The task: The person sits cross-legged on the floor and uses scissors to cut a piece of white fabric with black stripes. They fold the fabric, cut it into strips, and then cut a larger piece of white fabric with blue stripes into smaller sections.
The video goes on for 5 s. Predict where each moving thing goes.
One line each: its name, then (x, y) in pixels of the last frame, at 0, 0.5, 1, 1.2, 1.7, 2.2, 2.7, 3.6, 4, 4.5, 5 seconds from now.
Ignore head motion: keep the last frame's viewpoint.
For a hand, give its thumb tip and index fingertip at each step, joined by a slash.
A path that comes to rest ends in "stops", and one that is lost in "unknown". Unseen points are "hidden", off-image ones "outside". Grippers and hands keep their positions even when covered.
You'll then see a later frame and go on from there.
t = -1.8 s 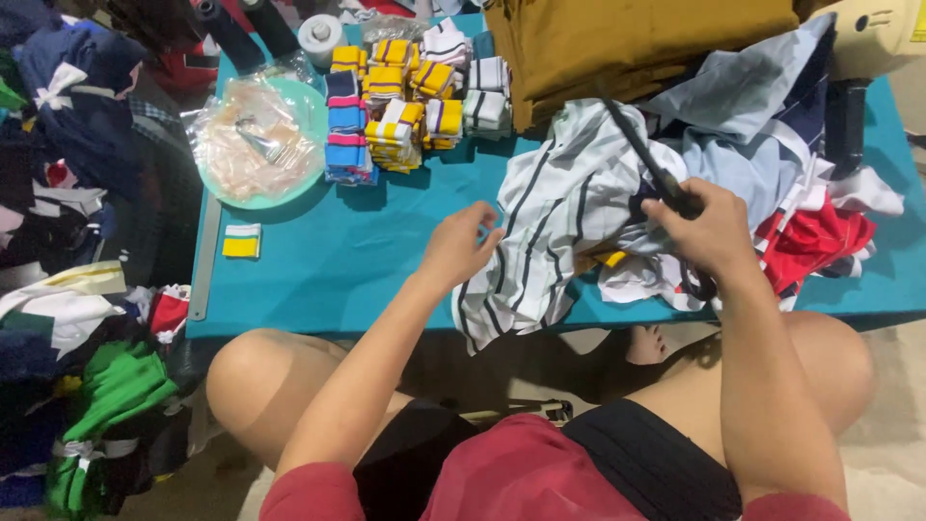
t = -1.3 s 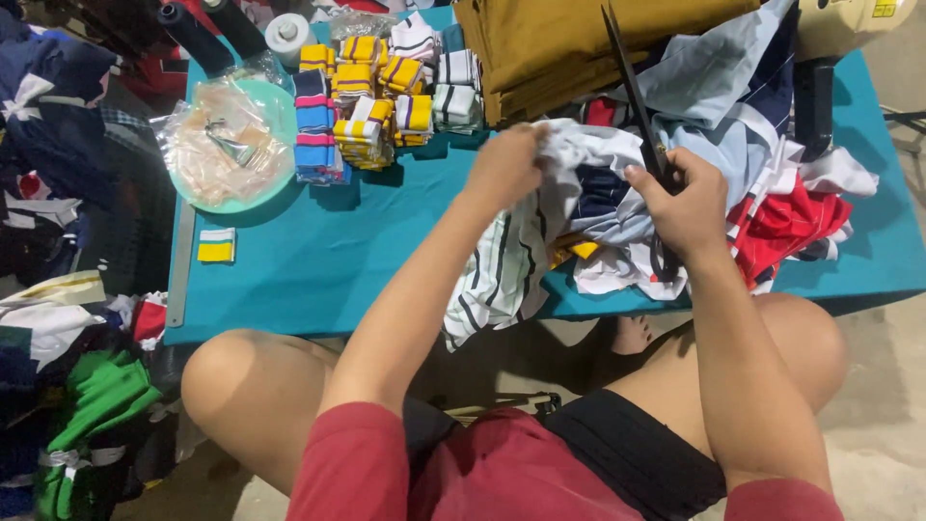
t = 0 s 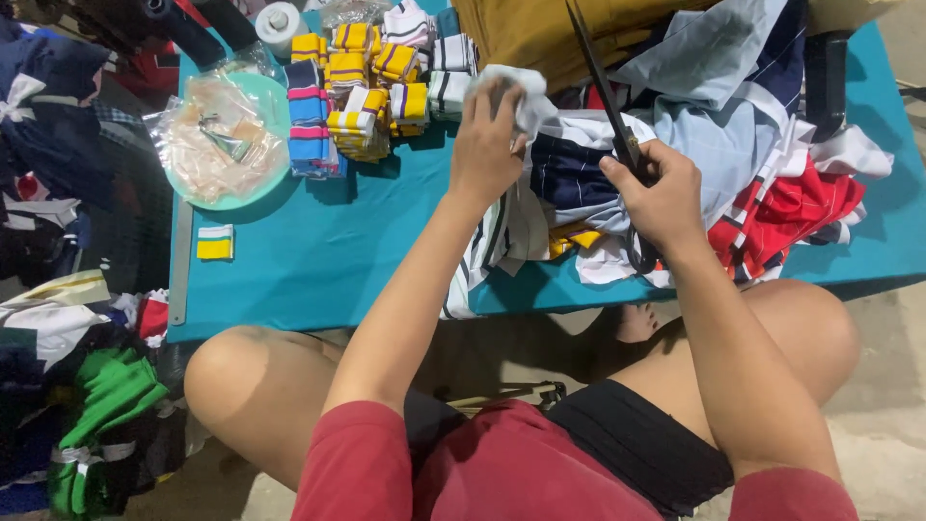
large black scissors: (624, 142) (622, 147) (543, 190) (510, 222) (441, 301) (400, 319) (506, 312) (644, 111) (583, 197) (518, 197) (500, 215)
left hand: (519, 132)/(516, 89) (540, 129)/(536, 121) (531, 173)/(520, 160) (525, 296)/(513, 245) (394, 233)/(438, 223) (353, 240)/(375, 250) (421, 247)/(434, 258) (487, 299)/(462, 238) (447, 253)/(454, 227) (445, 261)/(451, 240) (453, 265)/(450, 227)
right hand: (606, 158)/(621, 173) (606, 164)/(619, 177) (547, 213)/(539, 203) (509, 238)/(510, 224) (440, 298)/(435, 303) (424, 371)/(427, 339) (479, 352)/(490, 309) (589, 183)/(643, 149) (534, 240)/(572, 210) (519, 250)/(540, 215) (490, 268)/(517, 236)

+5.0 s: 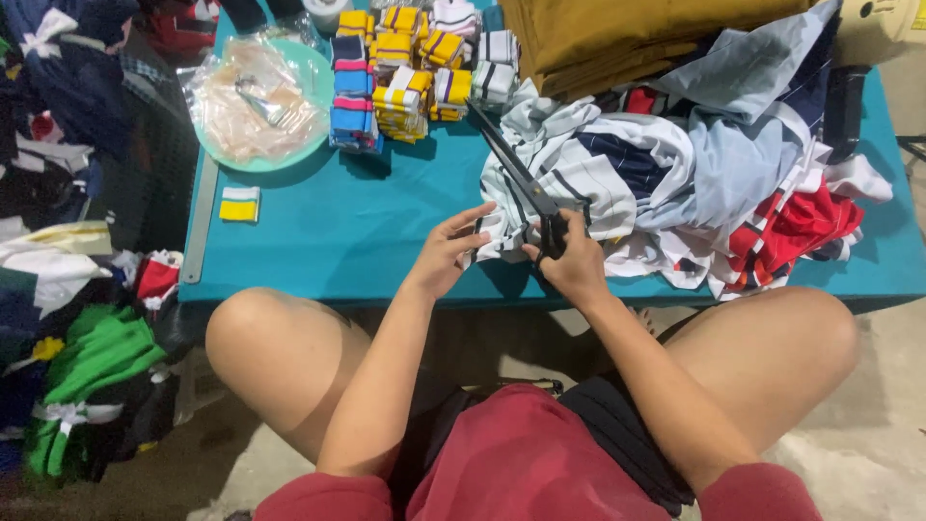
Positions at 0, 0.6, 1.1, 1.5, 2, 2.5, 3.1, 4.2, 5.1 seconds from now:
large black scissors: (537, 195) (568, 175) (564, 206) (561, 268) (554, 286) (552, 296) (541, 324) (528, 308) (525, 306)
left hand: (495, 236)/(493, 199) (498, 248)/(517, 234) (493, 234)/(515, 202) (497, 229)/(506, 200) (490, 233)/(518, 218) (496, 216)/(511, 181) (502, 219)/(503, 175) (514, 247)/(509, 177) (511, 237)/(506, 177)
right hand: (521, 247)/(551, 217) (559, 234)/(577, 199) (536, 249)/(558, 216) (566, 305)/(553, 269) (574, 316)/(537, 278) (568, 331)/(539, 294) (574, 387)/(532, 344) (529, 359)/(514, 317) (518, 357)/(511, 316)

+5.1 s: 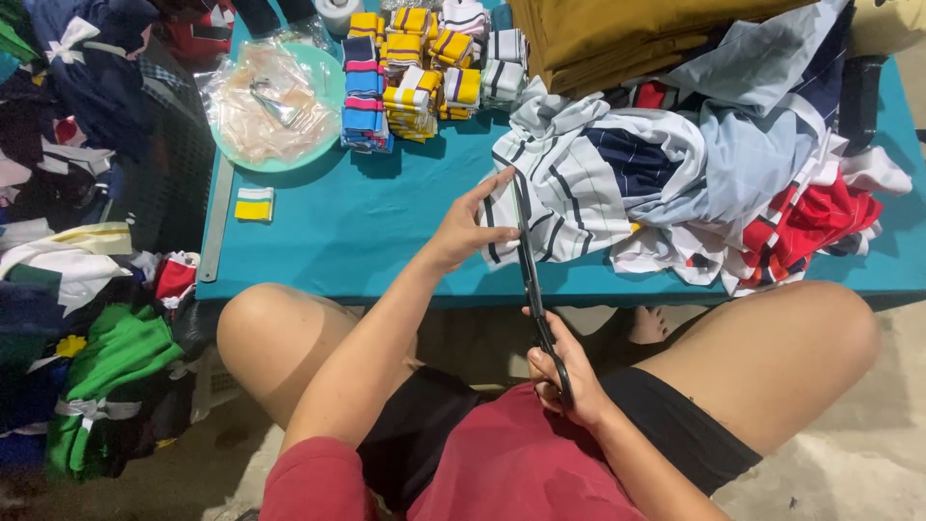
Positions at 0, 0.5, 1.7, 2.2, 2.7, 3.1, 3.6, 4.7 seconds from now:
left hand: (520, 233)/(515, 173) (527, 245)/(512, 172) (522, 235)/(511, 174) (517, 230)/(512, 176) (521, 234)/(509, 174) (512, 212)/(507, 176) (522, 231)/(506, 176) (487, 211)/(484, 176)
right hand: (529, 352)/(522, 313) (524, 348)/(522, 311) (523, 344)/(519, 310) (526, 342)/(520, 311) (522, 337)/(519, 307) (519, 340)/(518, 309) (523, 335)/(519, 304) (531, 346)/(539, 304)

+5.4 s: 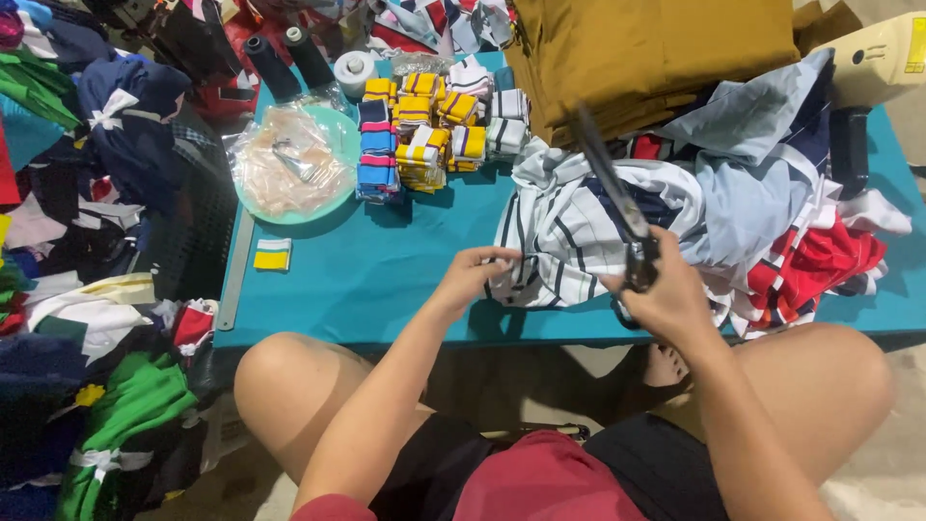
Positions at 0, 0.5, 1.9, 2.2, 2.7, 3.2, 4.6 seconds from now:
large black scissors: (628, 214) (595, 214) (583, 231) (581, 233) (580, 236) (605, 300) (540, 345)
white fabric with black stripes: (557, 236) (539, 235) (544, 226) (543, 227) (537, 230) (545, 233) (554, 239)
left hand: (501, 269)/(523, 253) (492, 268)/(507, 229) (523, 283)/(538, 271) (533, 291)/(538, 257) (513, 267)/(533, 255) (506, 256)/(521, 232) (525, 277)/(511, 217)
right hand: (589, 286)/(633, 235) (589, 273)/(613, 226) (556, 279)/(590, 242) (555, 280)/(590, 246) (559, 281)/(589, 248) (600, 335)/(595, 300) (534, 401)/(531, 359)

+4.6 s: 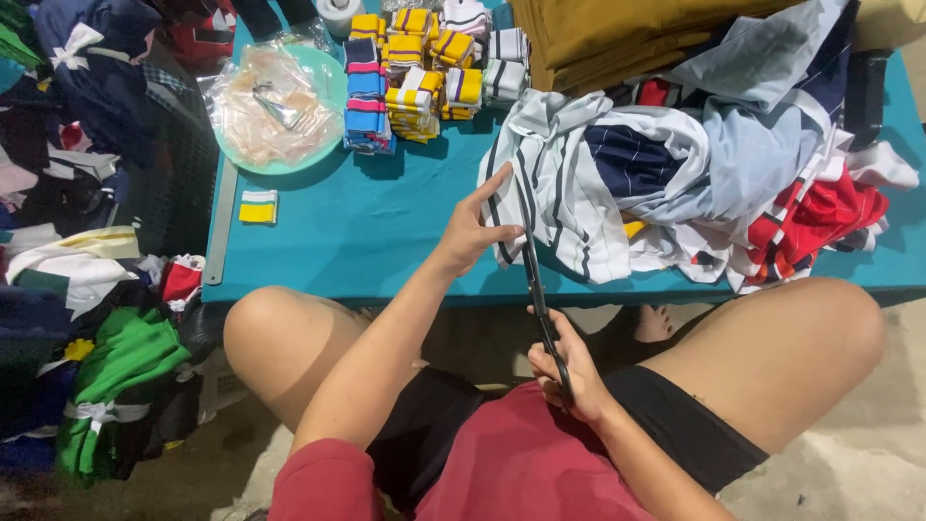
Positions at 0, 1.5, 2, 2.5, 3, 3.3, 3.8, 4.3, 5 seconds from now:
left hand: (523, 228)/(510, 165) (517, 215)/(513, 167) (527, 232)/(512, 165) (534, 236)/(516, 167) (519, 209)/(515, 167) (526, 220)/(516, 164) (537, 236)/(521, 165) (537, 238)/(518, 166) (537, 246)/(524, 172)

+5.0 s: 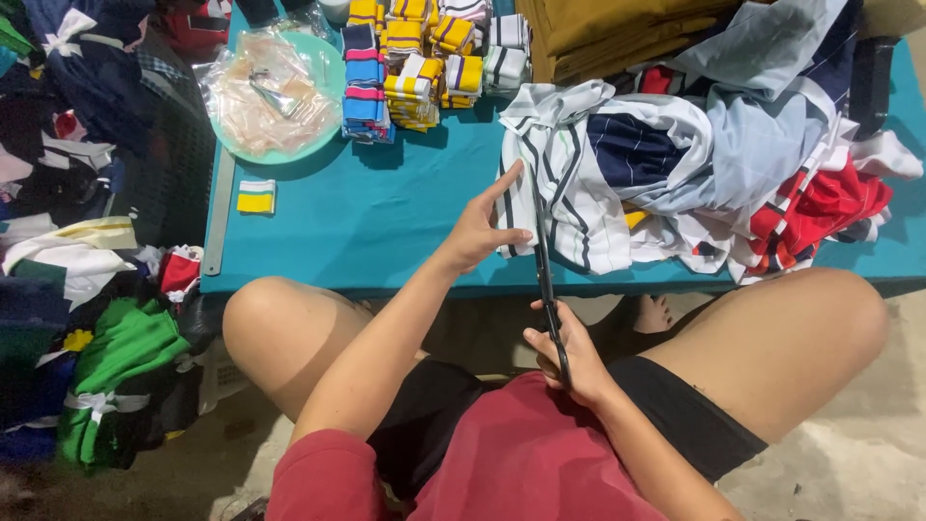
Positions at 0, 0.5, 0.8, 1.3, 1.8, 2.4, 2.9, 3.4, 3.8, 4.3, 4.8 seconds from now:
large black scissors: (546, 278) (590, 299) (657, 181) (563, 163) (787, 95) (588, 176) (590, 152) (596, 151) (586, 166) (564, 171) (581, 196)
white fabric with black stripes: (561, 178) (545, 179) (549, 175) (536, 180) (560, 176) (551, 179) (543, 182) (535, 167) (527, 167) (522, 167) (521, 160)
left hand: (537, 237)/(523, 162) (464, 210)/(491, 183) (485, 213)/(516, 193) (489, 202)/(498, 164) (542, 264)/(570, 230) (494, 196)/(492, 190) (492, 154)/(497, 157) (498, 206)/(494, 204) (520, 205)/(484, 188) (500, 218)/(524, 210) (501, 186)/(520, 163)
right hand: (525, 333)/(529, 308) (611, 364)/(606, 308) (632, 257)/(673, 196) (572, 219)/(585, 167) (729, 173)/(795, 99) (571, 237)/(596, 165) (571, 216)/(608, 156) (569, 208)/(604, 151) (564, 220)/(585, 171) (553, 233)/(573, 177) (644, 232)/(571, 206)

